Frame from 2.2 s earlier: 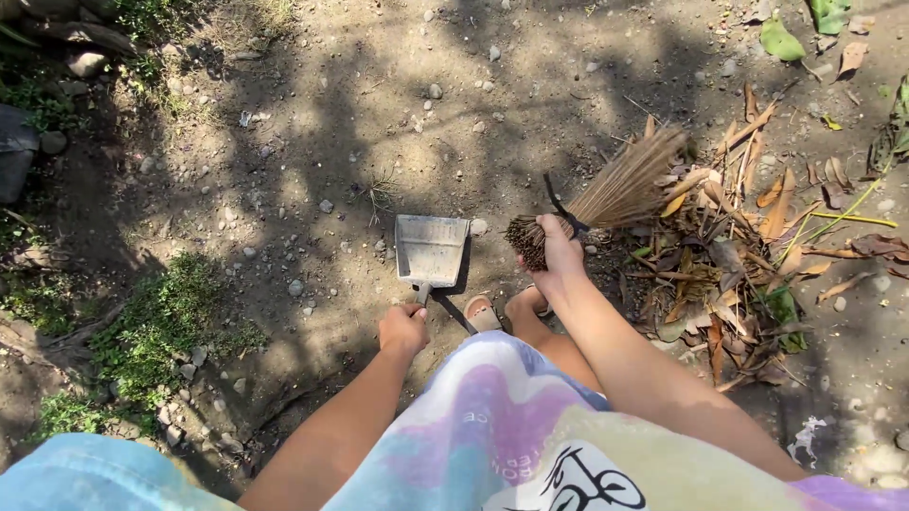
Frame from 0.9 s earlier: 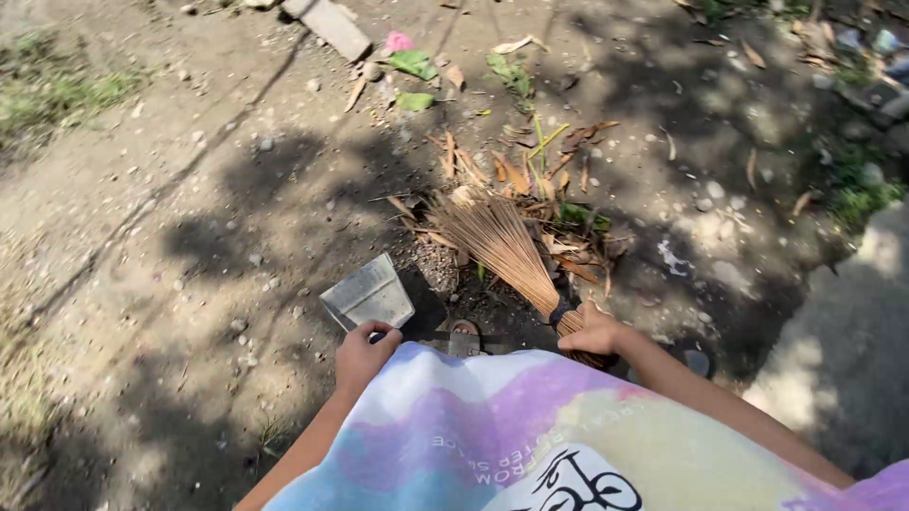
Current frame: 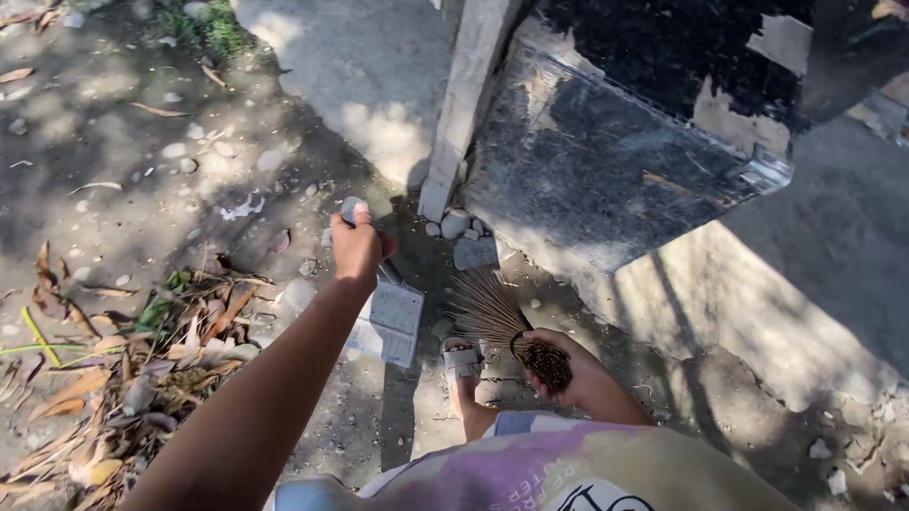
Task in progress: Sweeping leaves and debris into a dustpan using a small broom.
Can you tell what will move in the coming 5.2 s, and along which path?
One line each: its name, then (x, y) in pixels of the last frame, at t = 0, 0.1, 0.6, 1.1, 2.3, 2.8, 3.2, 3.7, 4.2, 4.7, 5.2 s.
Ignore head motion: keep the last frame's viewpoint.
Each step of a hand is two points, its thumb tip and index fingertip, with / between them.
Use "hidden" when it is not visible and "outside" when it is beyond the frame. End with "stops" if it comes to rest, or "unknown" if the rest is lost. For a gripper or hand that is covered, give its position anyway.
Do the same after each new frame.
stick broom: (508, 329) (528, 303) (565, 234) (547, 218) (560, 188) (533, 211) (417, 264) (272, 363) (205, 402) (55, 405) (93, 466)
gray long-handled dustpan: (384, 315) (402, 296) (449, 218) (453, 215) (398, 226) (409, 234) (402, 231) (402, 231) (402, 231) (402, 231) hidden
left hand: (361, 204)/(360, 214) (394, 175)/(387, 183) (521, 63)/(508, 82) (515, 94)/(502, 71) (436, 132)/(427, 121) (451, 177)/(443, 152) (414, 271)/(426, 281) (266, 344)/(287, 341) (175, 382)/(192, 383) (79, 426)/(96, 415) (88, 475)/(118, 462)
right hand: (528, 334)/(529, 360) (541, 314)/(543, 330) (567, 278)/(564, 249) (559, 225)/(547, 236) (572, 190)/(564, 209) (544, 213)/(537, 231) (424, 272)/(421, 289) (273, 354)/(264, 372) (195, 387)/(189, 408) (83, 417)/(87, 436) (122, 442)/(137, 440)

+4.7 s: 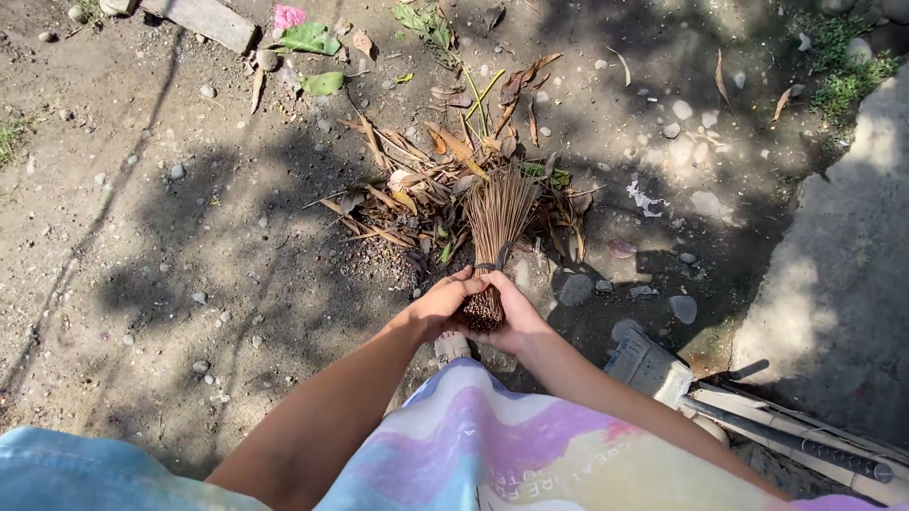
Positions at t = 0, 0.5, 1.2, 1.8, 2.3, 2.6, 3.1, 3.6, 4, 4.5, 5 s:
stick broom: (493, 244) (434, 274) (485, 291) (477, 251) (534, 177) (439, 303) (438, 240) (395, 280) (389, 206) (384, 235) (394, 274)
pile of dry leaves: (447, 192) (467, 192) (472, 193) (502, 157) (475, 158) (488, 176) (453, 179) (442, 186) (448, 175) (426, 164) (443, 130)
tan cardboard scrap: hidden hidden hidden hidden (612, 128) (590, 118) stops
left hand: (484, 280)/(483, 269) (430, 278)/(438, 290) (448, 253)/(447, 247) (410, 246)/(406, 230) (380, 274)/(372, 255) (348, 288)/(342, 268) (285, 291)/(290, 271) (288, 286)/(293, 265) (253, 255)/(261, 234) (261, 249)/(268, 229) (289, 132)/(295, 113)
right hand: (488, 274)/(471, 280) (457, 289)/(461, 300) (470, 277)/(480, 288) (509, 223)/(494, 217) (511, 244)/(511, 246) (467, 274)/(470, 276) (403, 283)/(402, 291) (371, 276)/(378, 282) (367, 272)/(371, 276) (382, 218)/(381, 227) (364, 252)/(361, 266)

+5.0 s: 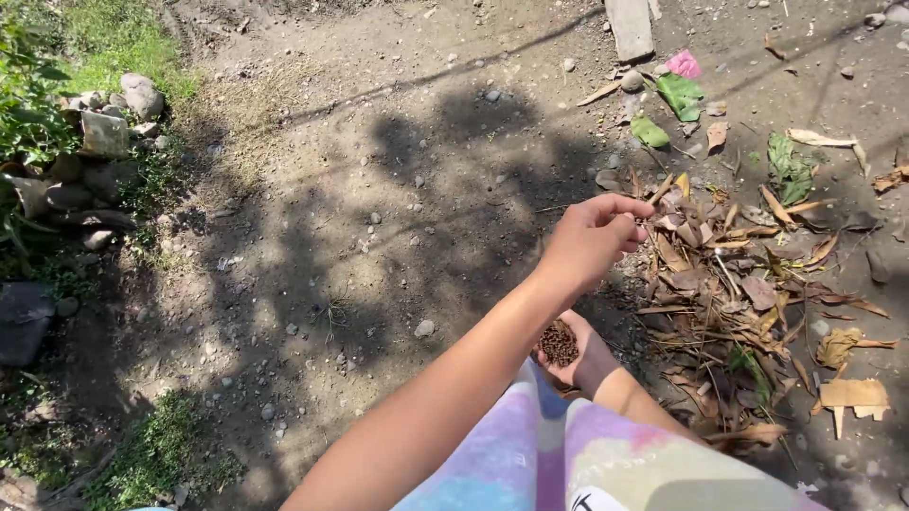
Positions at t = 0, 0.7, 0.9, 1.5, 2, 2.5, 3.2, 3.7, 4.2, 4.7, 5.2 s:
stick broom: (558, 342) (652, 244) (537, 253) (677, 212) (595, 188) (570, 139) (631, 145) (669, 140) (705, 109) (745, 76) (692, 111)
pile of dry leaves: (724, 305) (777, 289) (759, 283) (773, 272) (737, 225) (744, 209) (746, 231) (781, 203) (814, 153) (826, 154) (816, 166)
small light green leaf: (649, 132) (649, 132) (649, 132) (649, 132) (649, 132) (649, 132) (649, 132) (649, 132) (669, 105) (720, 103) (731, 100)
left hand: (632, 219)/(651, 210) (656, 180)/(676, 172) (638, 167)/(658, 160) (615, 95)/(633, 90) (586, 39)/(603, 36) (563, 38)/(582, 37) (533, 48)/(548, 46) (604, 18)/(618, 19) outside outside outside
right hand: (558, 305)/(545, 310) (611, 258)/(599, 267) (552, 241)/(537, 250) (586, 216)/(581, 227) (591, 192)/(589, 206) (557, 147)/(540, 162) (574, 167)/(581, 185) (671, 141)/(667, 155) (631, 89)/(624, 99) (704, 79)/(688, 80) (714, 112)/(705, 117)

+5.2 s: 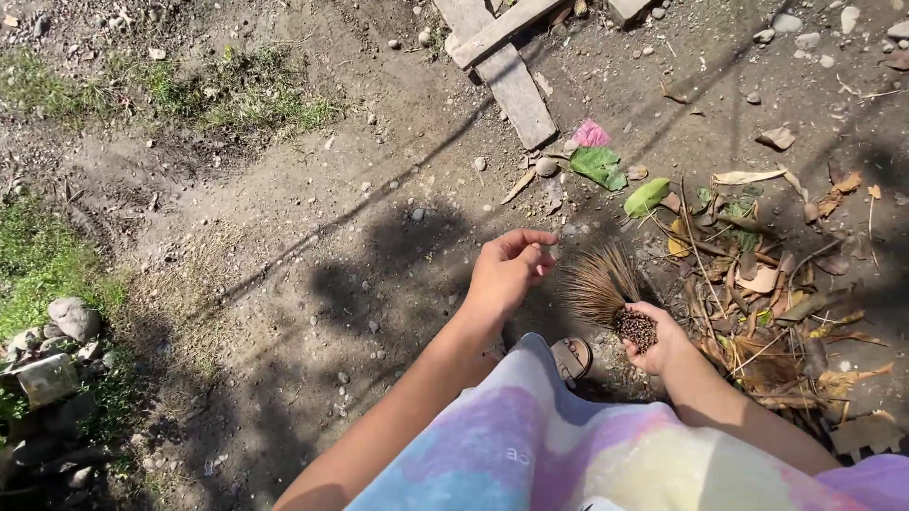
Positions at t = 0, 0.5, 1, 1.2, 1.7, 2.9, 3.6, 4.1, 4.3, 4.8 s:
stick broom: (615, 302) (551, 228) (538, 174) (550, 157) (550, 167) (505, 124) (576, 106) (622, 108) (683, 118) (743, 81)
pile of dry leaves: (760, 319) (719, 277) (719, 277) (719, 277) (719, 277) (719, 277) (719, 277) (780, 169) (747, 92) (747, 92)
pink wrapper: (589, 135) (589, 135) (589, 135) (589, 135) (589, 135) (589, 135) (575, 52) outside outside (790, 38)
broad dark green leaf: (598, 166) (598, 166) (598, 166) (556, 74) (568, 78) (568, 78) (609, 60) (778, 16) (768, 132) (768, 132)
small light green leaf: (646, 196) (646, 196) (646, 196) (646, 196) (646, 196) (646, 196) (646, 196) (646, 196) (678, 187) (784, 156)
left hand: (539, 248)/(555, 242) (528, 174)/(545, 169) (428, 103)/(445, 101) (424, 95)/(438, 91) (428, 93)/(443, 88) (453, 75)/(468, 73) (519, 46)/(535, 40) (582, 3)/outside outside outside
right hand: (638, 303)/(630, 309) (530, 225)/(515, 226) (537, 175)/(525, 179) (497, 171)/(475, 182) (526, 178)/(522, 185) (522, 119)/(506, 122) (589, 107)/(580, 115) (661, 108)/(645, 109) (686, 112)/(667, 119) (713, 86)/(690, 96)

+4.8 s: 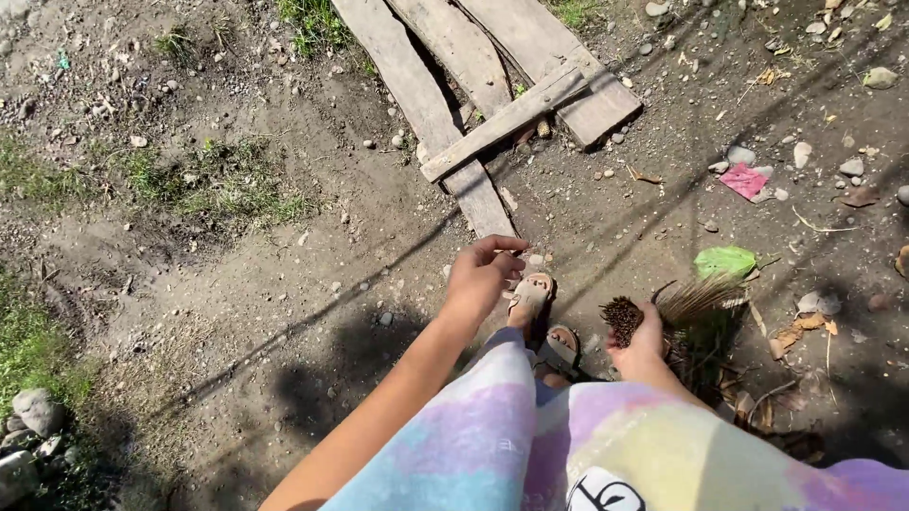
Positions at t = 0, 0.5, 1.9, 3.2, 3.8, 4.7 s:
stick broom: (668, 305) (572, 203) (506, 149) (501, 113) (500, 116) (539, 124)
small light green leaf: (743, 317) (883, 319) hidden hidden hidden hidden
left hand: (510, 259)/(526, 250) (495, 205)/(507, 196) (423, 124)/(438, 122) (446, 112)/(459, 113) (423, 122)/(435, 118) (385, 98)/(396, 91)
right hand: (641, 304)/(620, 309) (568, 215)/(550, 224) (477, 166)/(465, 175) (506, 127)/(493, 138) (509, 126)/(491, 137) (490, 125)/(483, 134)

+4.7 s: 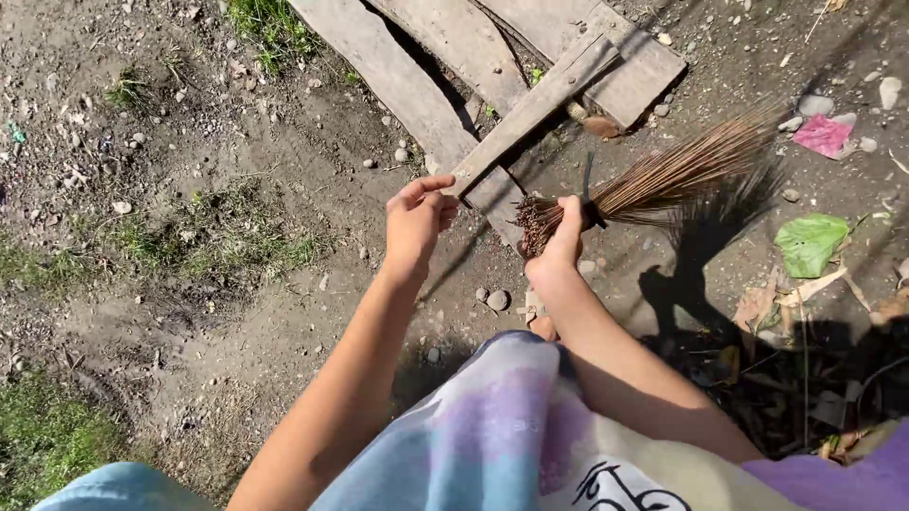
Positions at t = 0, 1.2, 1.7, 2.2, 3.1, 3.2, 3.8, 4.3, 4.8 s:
stick broom: (642, 186) (724, 204) (847, 234) outside (800, 243) (873, 261) (840, 111) outside (834, 37)
pink wrapper: (822, 135) (822, 135) (822, 135) (822, 135) (822, 135) (822, 135) (822, 135) (855, 120) outside
broad dark green leaf: (811, 244) (811, 244) (811, 244) (811, 244) (811, 244) (823, 252) outside outside outside
left hand: (438, 194)/(450, 181) (708, 153)/(699, 157) outside outside (822, 196)/(818, 165) (837, 187)/(831, 163) (865, 107)/(864, 91) outside outside
right hand: (574, 194)/(562, 202) (722, 197)/(693, 197) (891, 195)/(853, 166) (846, 160)/(794, 144) (817, 256)/(796, 261) (871, 280)/(862, 286) (808, 141)/(783, 151) (840, 102)/(862, 117) (830, 45)/(821, 54)

